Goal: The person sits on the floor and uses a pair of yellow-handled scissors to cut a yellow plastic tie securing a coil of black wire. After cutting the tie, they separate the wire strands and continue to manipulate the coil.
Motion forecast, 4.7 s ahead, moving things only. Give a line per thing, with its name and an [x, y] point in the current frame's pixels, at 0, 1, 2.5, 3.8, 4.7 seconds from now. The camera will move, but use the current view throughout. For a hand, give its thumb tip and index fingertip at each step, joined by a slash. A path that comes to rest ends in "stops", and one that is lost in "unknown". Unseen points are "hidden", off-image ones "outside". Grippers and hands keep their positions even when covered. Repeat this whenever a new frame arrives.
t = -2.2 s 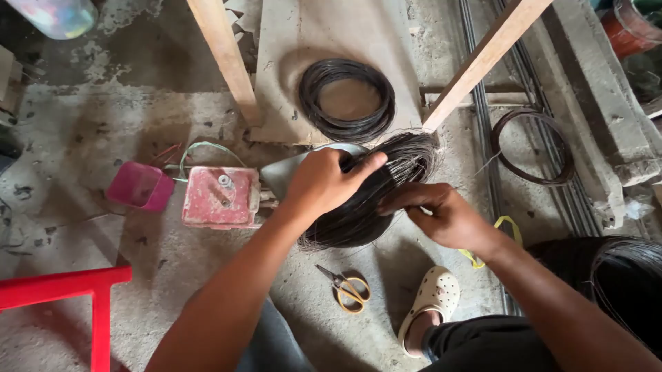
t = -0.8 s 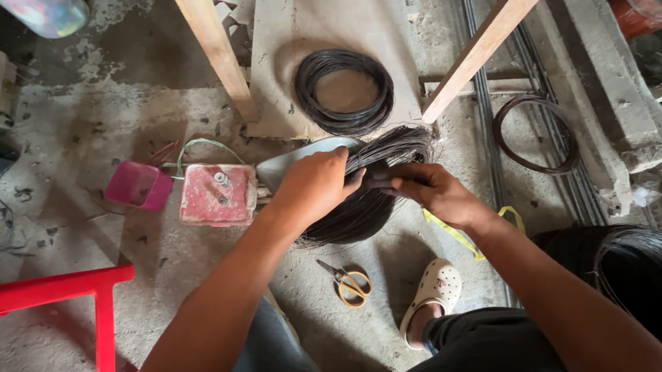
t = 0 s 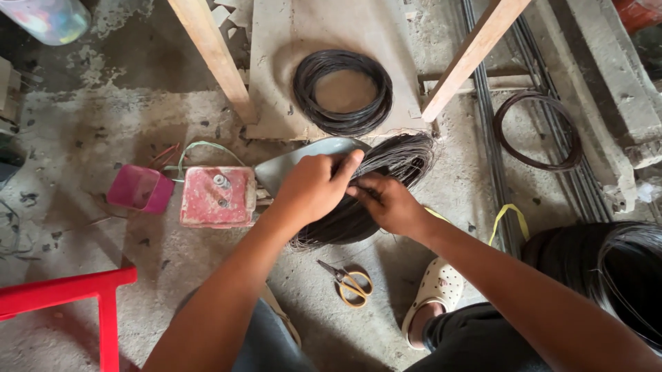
large loose coil of black wire: [362, 191] [361, 191] [345, 189] [346, 183] [368, 194]
yellow-handled scissors: [348, 282] [348, 282] [339, 282] [350, 289] [481, 256]
left hand: [360, 157]/[344, 181] [366, 176]/[335, 177] [338, 183]/[333, 171] [321, 171]/[313, 155] [342, 167]/[329, 140]
right hand: [348, 194]/[350, 196] [356, 200]/[359, 192] [356, 286]/[359, 279] [364, 304]/[365, 288] [468, 260]/[461, 239]

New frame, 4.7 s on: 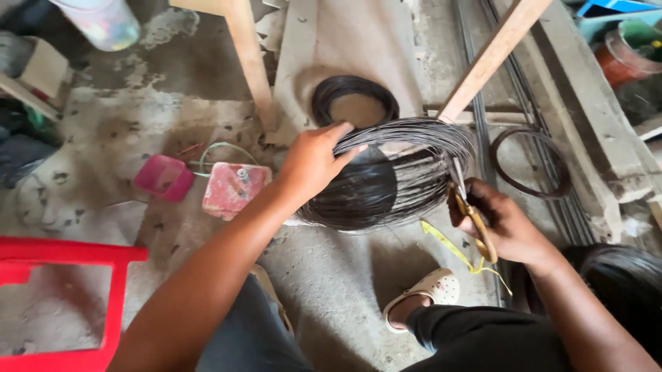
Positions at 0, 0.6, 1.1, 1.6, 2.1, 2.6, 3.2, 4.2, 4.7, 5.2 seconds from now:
large loose coil of black wire: [381, 174] [359, 178] [348, 179] [349, 176] [349, 176] [351, 179] [350, 179] [355, 178] [360, 179] [360, 180]
yellow-handled scissors: [468, 207] [408, 198] [414, 185] [398, 188] [396, 189] [404, 196] [403, 189] [399, 180] [404, 181] [408, 185]
left hand: [361, 148]/[353, 127] [352, 152]/[354, 122] [351, 161]/[358, 128] [361, 148]/[359, 134] [361, 148]/[360, 134] [368, 177]/[355, 136] [363, 175]/[354, 136] [359, 164]/[352, 132] [365, 162]/[353, 134] [369, 164]/[360, 136]
right hand: [459, 224]/[455, 213] [402, 223]/[424, 210] [411, 206]/[435, 193] [398, 205]/[407, 188] [392, 205]/[403, 192] [402, 207]/[399, 211] [408, 188]/[406, 216] [402, 182]/[401, 205] [403, 187]/[403, 204] [407, 188]/[405, 208]

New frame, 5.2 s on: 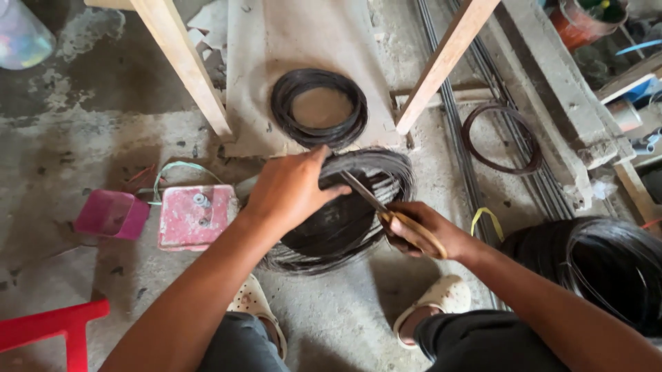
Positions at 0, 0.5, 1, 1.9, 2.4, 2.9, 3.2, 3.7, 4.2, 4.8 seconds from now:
large loose coil of black wire: [333, 211] [346, 214] [349, 213] [421, 210] [473, 232] [530, 243] [562, 224] [600, 243] [606, 262] [605, 277]
yellow-handled scissors: [389, 214] [414, 227] [425, 232] [480, 239] [515, 249] [570, 265] [604, 258] [616, 272] [617, 288] [621, 307]
left hand: [341, 193]/[326, 158] [358, 196]/[345, 162] [366, 199]/[350, 168] [439, 191]/[427, 165] [496, 201]/[477, 178] [566, 200]/[552, 180] [613, 195]/[601, 175] [647, 216]/[630, 194] [638, 238]/[623, 211] [639, 252]/[621, 225]
right hand: [388, 216]/[389, 235] [413, 233]/[411, 249] [428, 241]/[424, 251] [472, 254]/[465, 240] [505, 271]/[512, 251] [551, 277]/[564, 264] [591, 273]/[599, 262] [604, 285]/[612, 274] [608, 302]/[616, 290] [610, 323]/[619, 310]

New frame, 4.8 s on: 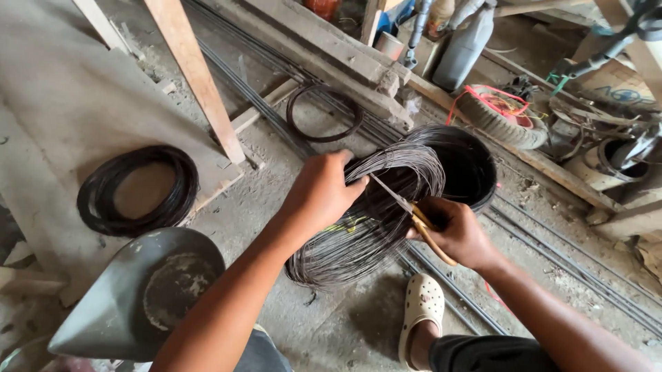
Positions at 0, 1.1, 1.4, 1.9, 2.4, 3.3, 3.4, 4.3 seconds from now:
large loose coil of black wire: [364, 215] [400, 204] [395, 200] [394, 200] [375, 207] [308, 200] [303, 196] [268, 157]
yellow-handled scissors: [414, 214] [424, 213] [421, 209] [426, 209] [396, 201] [339, 189] [334, 187] [273, 155]
left hand: [366, 184]/[353, 168] [394, 178]/[374, 171] [385, 169]/[369, 168] [385, 171]/[367, 171] [370, 189]/[354, 181] [314, 156]/[304, 157] [307, 152]/[300, 150] [238, 150]/[227, 167]
right hand: [413, 232]/[417, 216] [411, 230]/[422, 211] [407, 228]/[419, 209] [412, 225]/[424, 205] [384, 215]/[395, 188] [340, 211]/[345, 180] [336, 207]/[341, 179] unknown

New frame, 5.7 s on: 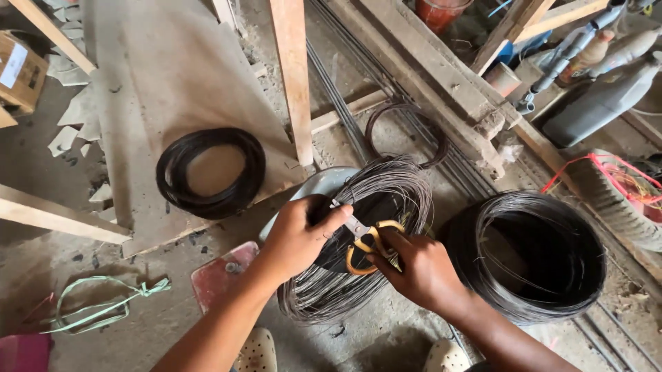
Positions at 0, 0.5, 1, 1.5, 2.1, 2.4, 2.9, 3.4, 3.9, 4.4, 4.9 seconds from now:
large loose coil of black wire: [357, 240] [330, 198] [319, 190] [325, 185] [336, 188] [338, 201] [341, 211] [341, 220] [340, 226] [345, 216] [342, 217]
yellow-handled scissors: [364, 238] [341, 211] [336, 190] [344, 191] [353, 196] [366, 201] [375, 209] [382, 213] [383, 222] [384, 222] [381, 211]
left hand: [350, 210]/[338, 229] [305, 182]/[286, 210] [297, 174]/[286, 207] [310, 168]/[297, 201] [336, 181]/[321, 189] [347, 192]/[332, 184] [348, 206]/[330, 194] [347, 205]/[329, 197] [347, 208]/[326, 202] [344, 204]/[328, 200] [345, 197]/[328, 195]
right hand: [371, 257]/[382, 249] [350, 227]/[356, 195] [352, 198]/[348, 178] [352, 199]/[354, 179] [363, 203]/[362, 186] [362, 214]/[360, 202] [372, 234]/[366, 221] [379, 240]/[371, 220] [380, 247]/[376, 229] [384, 248]/[379, 231] [378, 236]/[382, 228]

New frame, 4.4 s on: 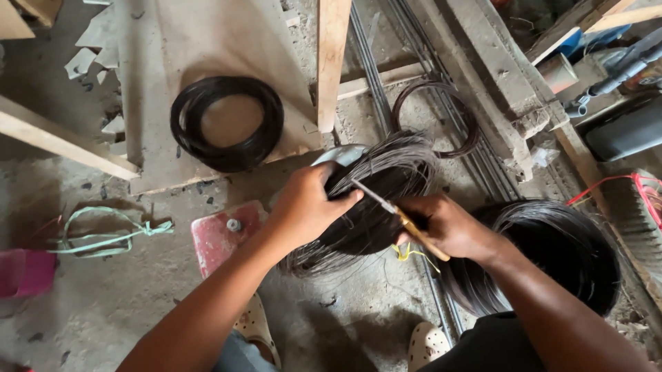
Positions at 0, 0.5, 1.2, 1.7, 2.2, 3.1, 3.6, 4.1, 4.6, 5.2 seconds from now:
large loose coil of black wire: [360, 205] [356, 205] [357, 216] [367, 206] [366, 217] [358, 228] [354, 227] [366, 233] [371, 239] [362, 244]
yellow-handled scissors: [399, 216] [398, 205] [388, 225] [392, 243] [386, 247] [398, 234] [403, 242] [412, 259] [416, 252] [421, 244]
left hand: [362, 193]/[344, 184] [364, 185]/[345, 179] [357, 202]/[336, 195] [363, 209]/[353, 203] [355, 214]/[348, 200] [354, 204]/[331, 198] [356, 211]/[334, 205] [372, 226]/[342, 209] [374, 237]/[347, 218] [382, 243]/[355, 221]
right hand: [394, 244]/[392, 224] [390, 232]/[397, 223] [375, 250]/[384, 238] [380, 260]/[379, 243] [374, 271]/[375, 259] [386, 252]/[395, 242] [387, 264]/[399, 260] [395, 286]/[406, 262] [401, 268]/[403, 259] [407, 265]/[406, 245]

